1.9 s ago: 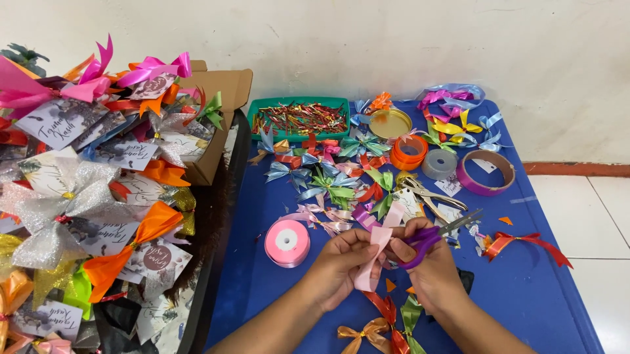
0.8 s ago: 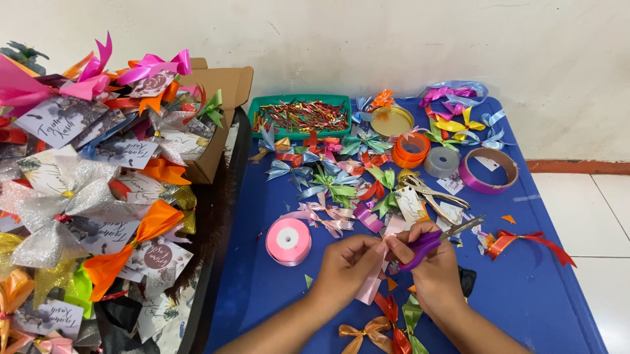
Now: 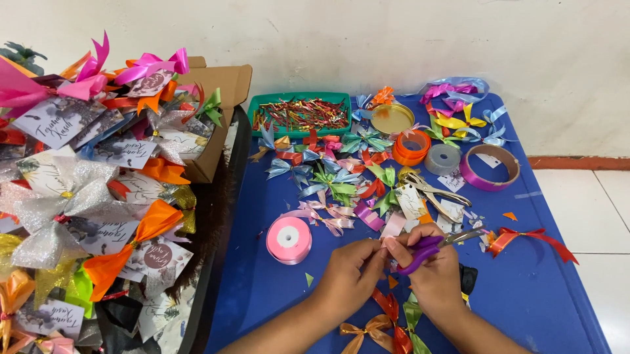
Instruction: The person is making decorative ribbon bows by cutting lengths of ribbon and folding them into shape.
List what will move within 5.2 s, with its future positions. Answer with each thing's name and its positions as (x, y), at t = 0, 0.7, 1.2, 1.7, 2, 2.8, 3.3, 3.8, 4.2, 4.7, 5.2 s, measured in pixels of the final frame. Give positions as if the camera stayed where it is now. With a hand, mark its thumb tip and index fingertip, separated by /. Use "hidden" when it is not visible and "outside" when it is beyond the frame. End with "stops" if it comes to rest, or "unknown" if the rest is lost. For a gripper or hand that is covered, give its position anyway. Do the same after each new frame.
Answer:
purple-handled scissors: (439, 243) (395, 265) (386, 267) (385, 267) (386, 265) (392, 262) (430, 227) (444, 233) (527, 198) (532, 202) (421, 256)
light pink ribbon strip: (389, 241) (373, 262) (373, 263) (370, 265) (370, 267) (373, 264) (375, 257) (383, 242) (409, 207) (381, 195) (394, 234)
left hand: (385, 255)/(391, 254) (365, 239)/(370, 247) (370, 244)/(375, 257) (365, 243)/(371, 255) (363, 241)/(371, 253) (363, 243)/(369, 255) (364, 241)/(369, 244) (386, 254)/(377, 237) (358, 229)/(358, 228) (320, 203)/(318, 195) (379, 263)/(377, 248)
right hand: (393, 246)/(408, 243) (376, 293)/(383, 279) (373, 291)/(386, 290) (372, 289)/(380, 292) (377, 288)/(384, 294) (379, 284)/(390, 292) (402, 238)/(396, 234) (397, 246)/(415, 233) (478, 191)/(502, 191) (485, 194)/(513, 191) (381, 259)/(406, 253)

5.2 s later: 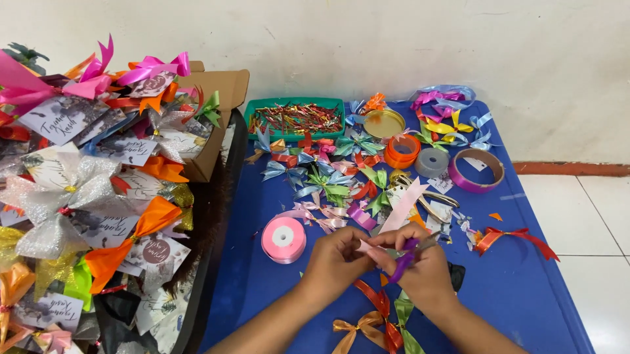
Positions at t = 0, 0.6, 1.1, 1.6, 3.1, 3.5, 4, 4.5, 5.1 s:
purple-handled scissors: (411, 254) (424, 247) (414, 275) (414, 288) (391, 275) (390, 272) (391, 272) (395, 273) (398, 273)
light pink ribbon strip: (386, 232) (387, 236) (390, 234) (392, 239) (365, 270) (362, 274) stops
left hand: (372, 261)/(370, 246) (376, 249)/(378, 251) (376, 247)/(381, 256) (371, 243)/(378, 254) (362, 246)/(361, 252) (360, 248)/(358, 255) (359, 248)/(356, 254) (359, 249)/(355, 256) (362, 252)/(356, 259)
right hand: (374, 256)/(397, 251) (389, 246)/(415, 239) (381, 254)/(398, 253) (381, 276)/(388, 253) (373, 305)/(383, 297) (370, 301)/(383, 295) (374, 302)/(388, 298) (379, 302)/(391, 303) (377, 297)/(389, 297)

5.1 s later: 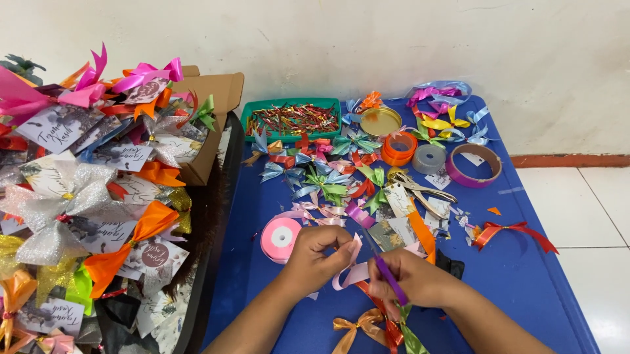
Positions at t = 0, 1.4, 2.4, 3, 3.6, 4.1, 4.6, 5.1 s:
purple-handled scissors: (381, 265) (437, 225) stops
light pink ribbon strip: (355, 271) (359, 256) (362, 256) (396, 209) (361, 242) (361, 251) (362, 234) (361, 220)
left hand: (353, 248)/(348, 255) (342, 224)/(346, 224) (354, 237)/(354, 231) (343, 225)/(344, 230) (349, 240)/(354, 244) (344, 254)/(358, 253) (339, 236)/(340, 214) (323, 215)/(326, 208)
right hand: (370, 292)/(383, 293) (441, 217)/(438, 199) (364, 257)/(363, 248) (459, 183)/(456, 182) (368, 254)/(364, 248) (370, 265)/(359, 228) (387, 240)/(390, 238) (380, 246)/(380, 237)

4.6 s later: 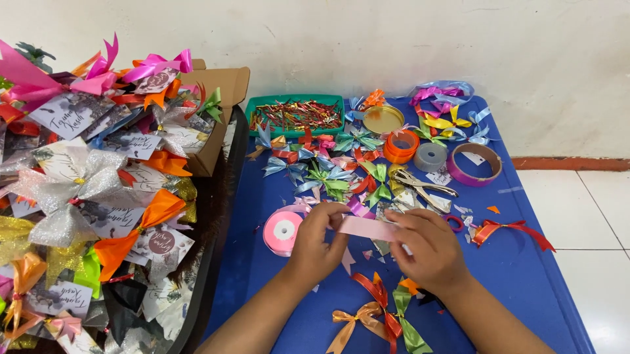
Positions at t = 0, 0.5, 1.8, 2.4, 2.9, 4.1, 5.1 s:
light pink ribbon strip: (368, 229) (367, 216) (368, 219) (359, 219) (355, 214) (371, 200) (380, 213)
left hand: (345, 231)/(347, 209) (329, 210)/(332, 203) (359, 234)/(352, 204) (357, 237)/(357, 224) (361, 234)/(361, 222) (338, 214)/(351, 202) (345, 225)/(333, 192)
right hand: (392, 235)/(396, 234) (386, 241)/(385, 233) (385, 234)/(382, 218) (381, 228)/(378, 223) (378, 228)/(373, 230) (381, 225)/(382, 225) (383, 228)/(371, 227)

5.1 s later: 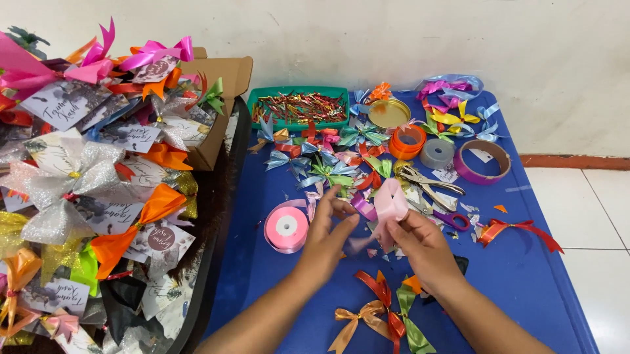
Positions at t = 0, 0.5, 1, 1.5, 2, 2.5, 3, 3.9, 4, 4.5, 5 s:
light pink ribbon strip: (388, 208) (369, 217) (369, 217) (384, 233) (386, 234) (379, 241) (376, 243) (378, 241) stops
left hand: (353, 220)/(341, 185) (366, 234)/(368, 223) (362, 225)/(363, 225) (373, 241)/(374, 238) (377, 237)/(378, 241) (371, 239)/(377, 238) (371, 240)/(380, 235) (372, 231)/(372, 236) (368, 229)/(370, 234) (369, 229)/(370, 220) (369, 229)/(369, 222)
right hand: (392, 223)/(379, 222) (380, 233)/(377, 225) (379, 233)/(379, 219) (409, 208)/(408, 199) (411, 207)/(411, 200) (386, 236)/(382, 229) (386, 237)/(381, 227) (385, 236)/(382, 217) (385, 237)/(381, 216) (386, 234)/(385, 215) (383, 231)/(384, 214)

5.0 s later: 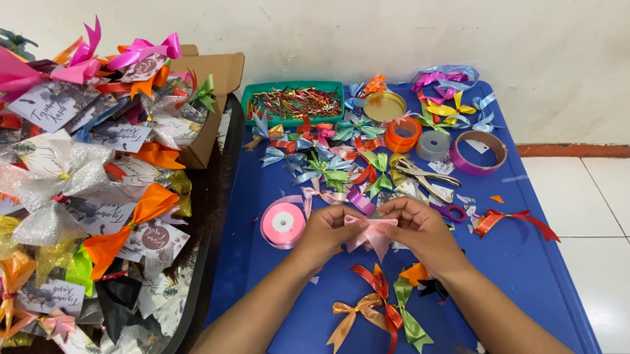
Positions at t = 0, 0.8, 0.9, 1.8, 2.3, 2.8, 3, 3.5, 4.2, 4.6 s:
light pink ribbon strip: (371, 233) (354, 211) (346, 208) (320, 191) (320, 190) (307, 181) (305, 179) stops
left hand: (365, 225)/(365, 219) (340, 206)/(341, 200) (334, 208)/(336, 200) (311, 200)/(308, 194) (311, 198)/(310, 193) (299, 188)/(297, 185) (296, 189)/(295, 183) (291, 185)/(289, 181) stops
right hand: (379, 227)/(379, 209) (376, 205)/(371, 194) (368, 198)/(360, 189) (318, 103)/(325, 104) (319, 80)/(319, 81) (300, 92)/(304, 89) (301, 93)/(298, 90) (300, 97)/(302, 85) (290, 97)/(294, 100) (290, 80)/(297, 79)

